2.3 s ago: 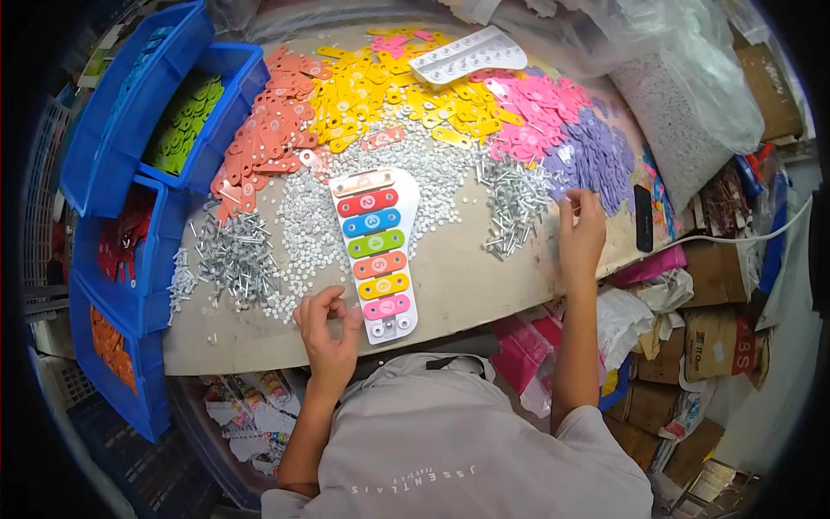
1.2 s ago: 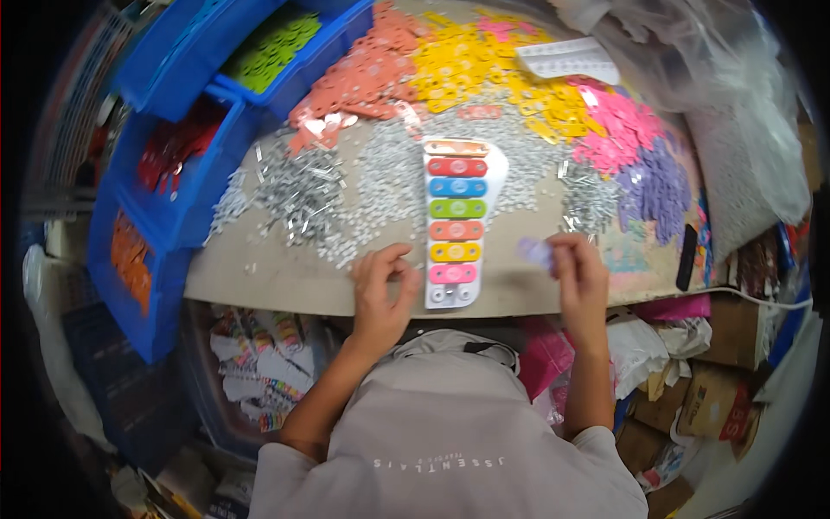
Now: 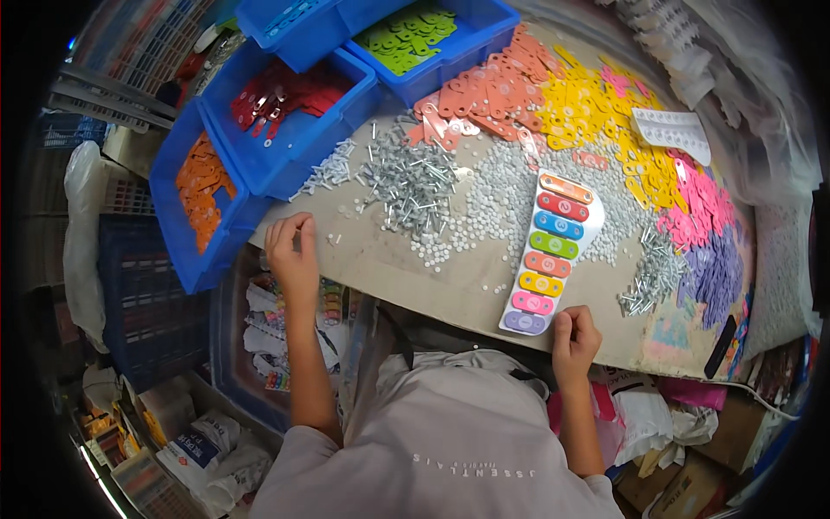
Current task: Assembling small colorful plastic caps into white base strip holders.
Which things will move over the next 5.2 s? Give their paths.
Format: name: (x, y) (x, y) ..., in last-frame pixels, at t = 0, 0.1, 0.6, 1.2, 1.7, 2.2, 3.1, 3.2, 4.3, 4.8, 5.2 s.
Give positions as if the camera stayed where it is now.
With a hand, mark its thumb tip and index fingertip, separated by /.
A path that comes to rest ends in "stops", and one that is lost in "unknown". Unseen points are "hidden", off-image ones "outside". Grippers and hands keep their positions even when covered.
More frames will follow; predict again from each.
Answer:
left hand: (308, 223)/(308, 217) (309, 215)/(308, 207) (336, 200)/(323, 180) (319, 205)/(318, 189) (329, 192)/(329, 185) (442, 225)/(435, 219) (546, 172)/(546, 178) (546, 172)/(545, 178) (560, 186)/(540, 188) (542, 180)/(528, 176) (354, 157)/(352, 152)
right hand: (564, 311)/(562, 323) (562, 310)/(563, 321) (560, 310)/(561, 320) (552, 312)/(553, 317) (661, 305)/(661, 304) (652, 297)/(653, 301) (594, 194)/(593, 204) (593, 194)/(593, 204) (585, 193)/(596, 215) (583, 198)/(592, 216) (667, 254)/(664, 259)

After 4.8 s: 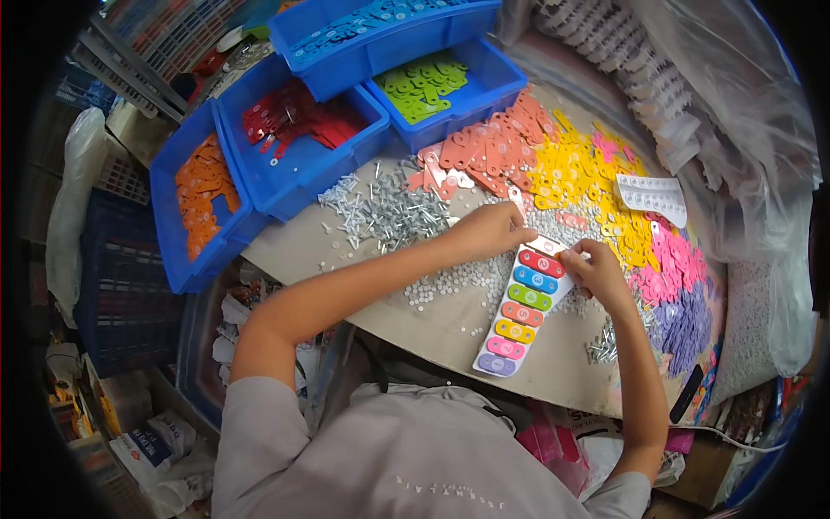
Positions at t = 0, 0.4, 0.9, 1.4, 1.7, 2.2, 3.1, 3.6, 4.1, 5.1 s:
left hand: (526, 235)/(513, 229) (355, 191)/(353, 185) (346, 184)/(339, 185) (428, 225)/(429, 219) (492, 256)/(494, 251) (523, 251)/(523, 252) (537, 261)/(521, 247) (509, 241)/(499, 228) (344, 189)/(340, 184) (476, 260)/(478, 257)
right hand: (562, 255)/(568, 271) (636, 309)/(633, 313) (631, 346)/(635, 342) (630, 343)/(633, 341) (631, 329)/(631, 317) (568, 270)/(574, 269) (558, 267)/(563, 271) (561, 273)/(573, 270) (620, 345)/(622, 345) (605, 319)/(601, 318)

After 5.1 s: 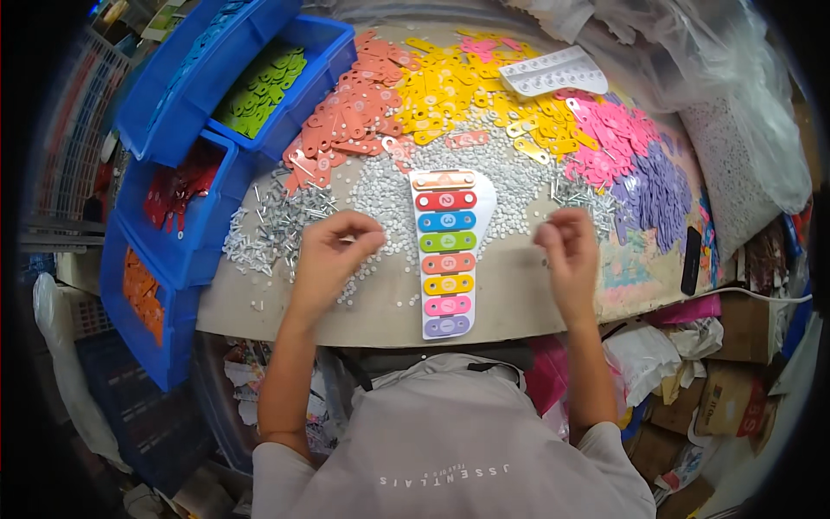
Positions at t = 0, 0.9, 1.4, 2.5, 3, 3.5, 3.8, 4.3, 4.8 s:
left hand: (374, 233)/(376, 228) (432, 222)/(414, 202) (445, 217)/(427, 197) (255, 246)/(254, 242) (349, 251)/(352, 243) (408, 250)/(415, 245) (422, 241)/(429, 238) (434, 240)/(417, 222) (438, 243)/(420, 230)
right hand: (550, 226)/(546, 226) (473, 216)/(491, 185) (472, 214)/(483, 189) (592, 232)/(595, 231) (587, 219)/(586, 218) (544, 203)/(548, 199) (523, 211)/(526, 210) (479, 237)/(484, 240) (469, 240)/(472, 245)

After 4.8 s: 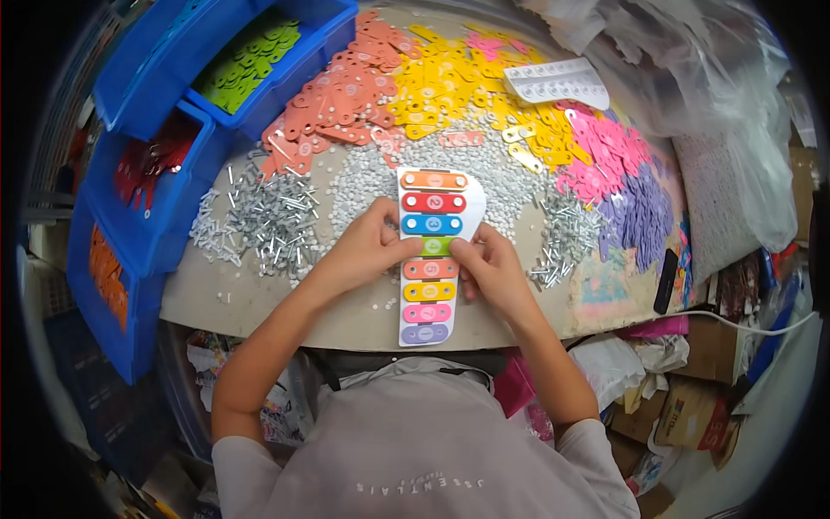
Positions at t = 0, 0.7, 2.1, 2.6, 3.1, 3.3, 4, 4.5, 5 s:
left hand: (420, 244)/(402, 228) (340, 281)/(338, 267) (308, 258)/(307, 245) (408, 268)/(410, 266) (419, 261)/(394, 247) (432, 269)/(401, 250) (445, 262)/(425, 230) (337, 248)/(331, 231) (224, 260)/(222, 258)
right hand: (453, 243)/(455, 247) (577, 240)/(580, 240) (463, 266)/(465, 271) (455, 263)/(474, 253) (455, 263)/(466, 258) (462, 261)/(463, 271) (455, 261)/(456, 278) (469, 261)/(468, 277) (508, 269)/(508, 265)

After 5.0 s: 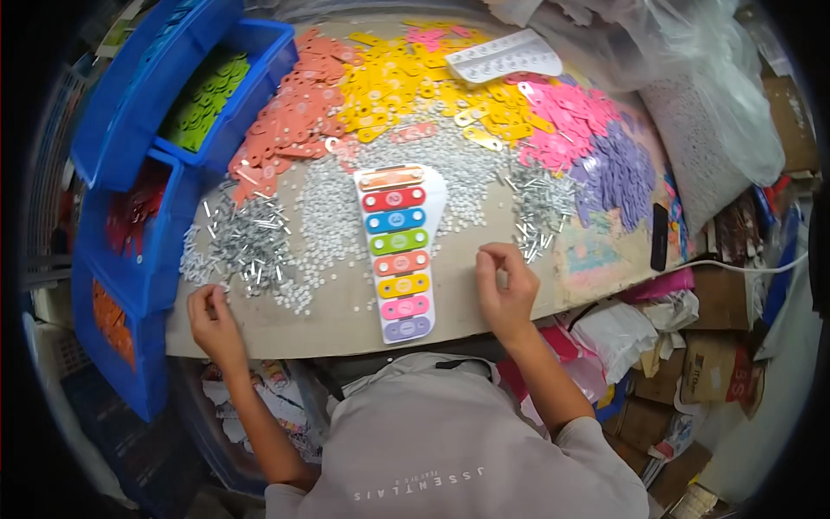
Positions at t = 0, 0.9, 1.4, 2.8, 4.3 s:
left hand: (217, 290)/(215, 289) (375, 301)/(381, 291) (391, 291)/(392, 283) (400, 290)/(375, 241) (206, 295)/(203, 290)
right hand: (486, 253)/(485, 249) (577, 214)/(576, 209) (509, 253)/(507, 246) (428, 282)/(439, 277) (572, 204)/(573, 197)

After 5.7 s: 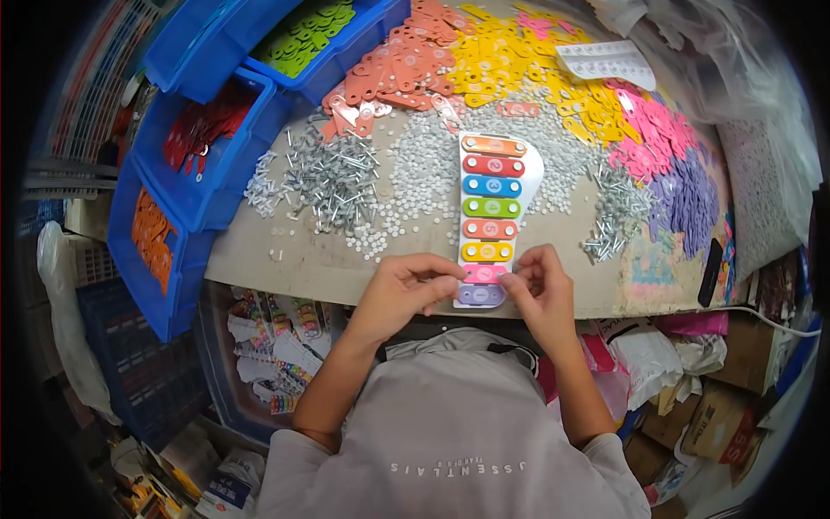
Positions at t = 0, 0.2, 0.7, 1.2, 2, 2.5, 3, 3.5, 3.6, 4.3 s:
small white pin: hidden hidden hidden hidden hidden hidden (412, 255) (468, 295) (469, 296) hidden
small white pin: hidden hidden hidden hidden hidden hidden (561, 251) (507, 290) (505, 291) hidden
left hand: (448, 277)/(456, 268) (463, 281)/(468, 273) (469, 277)/(462, 257) (469, 278)/(458, 243) (397, 258)/(396, 249) (280, 201)/(276, 197) (406, 264)/(404, 245) (461, 302)/(467, 297) (462, 301)/(468, 296) (487, 291)/(474, 269)
right hand: (506, 275)/(523, 270) (503, 273)/(514, 271) (500, 274)/(503, 280) (489, 277)/(489, 283) (639, 206)/(642, 196) (651, 203)/(650, 198) (564, 262)/(561, 252) (509, 294)/(518, 296) (507, 296)/(516, 296) (505, 288)/(507, 284)

